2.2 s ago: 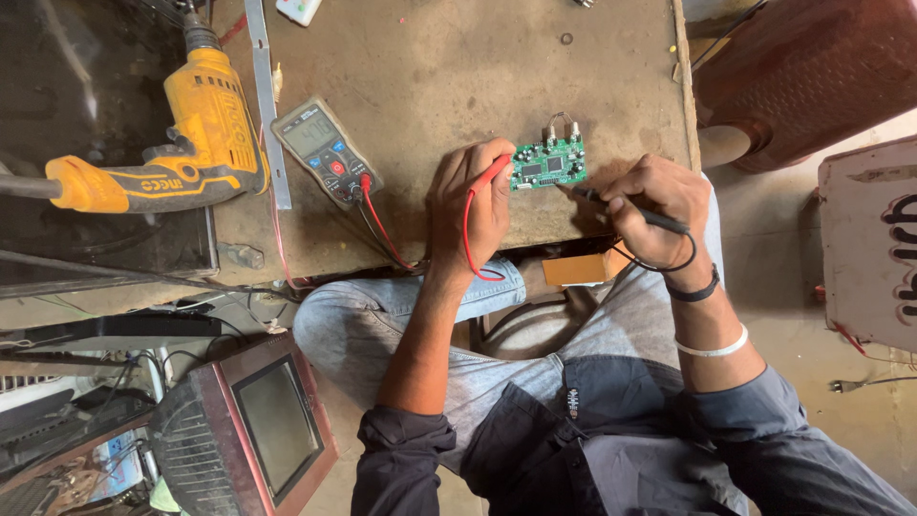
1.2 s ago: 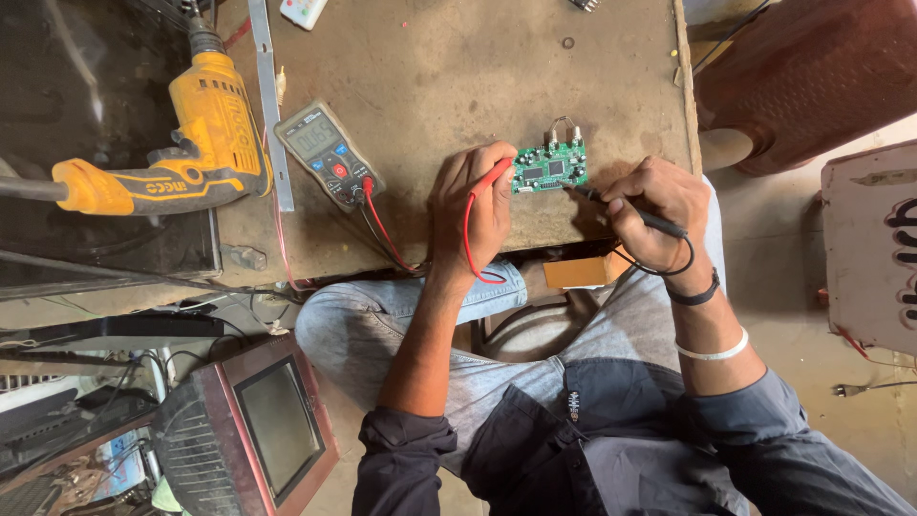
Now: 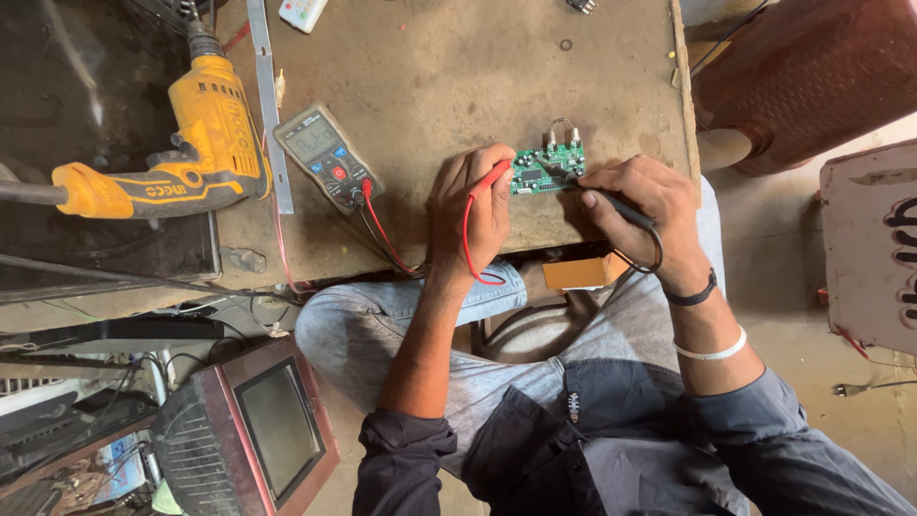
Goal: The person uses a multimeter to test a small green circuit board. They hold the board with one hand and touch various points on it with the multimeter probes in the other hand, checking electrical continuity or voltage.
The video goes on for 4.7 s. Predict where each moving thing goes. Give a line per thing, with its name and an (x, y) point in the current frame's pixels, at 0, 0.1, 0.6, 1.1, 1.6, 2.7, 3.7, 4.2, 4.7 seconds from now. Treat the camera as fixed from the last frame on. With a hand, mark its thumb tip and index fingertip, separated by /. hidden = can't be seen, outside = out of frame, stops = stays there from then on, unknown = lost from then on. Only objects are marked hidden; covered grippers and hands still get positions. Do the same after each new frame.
black multimeter probe: (602, 196) (602, 196) (604, 197) (605, 197) (603, 195) (624, 194) (636, 190) (635, 189) (602, 188)
right hand: (589, 197)/(591, 182) (588, 195)/(590, 181) (590, 194)/(590, 181) (590, 193)/(591, 181) (589, 194)/(589, 181) (606, 184)/(608, 177) (627, 173)/(630, 172) (624, 176)/(627, 173) (592, 190)/(592, 171)

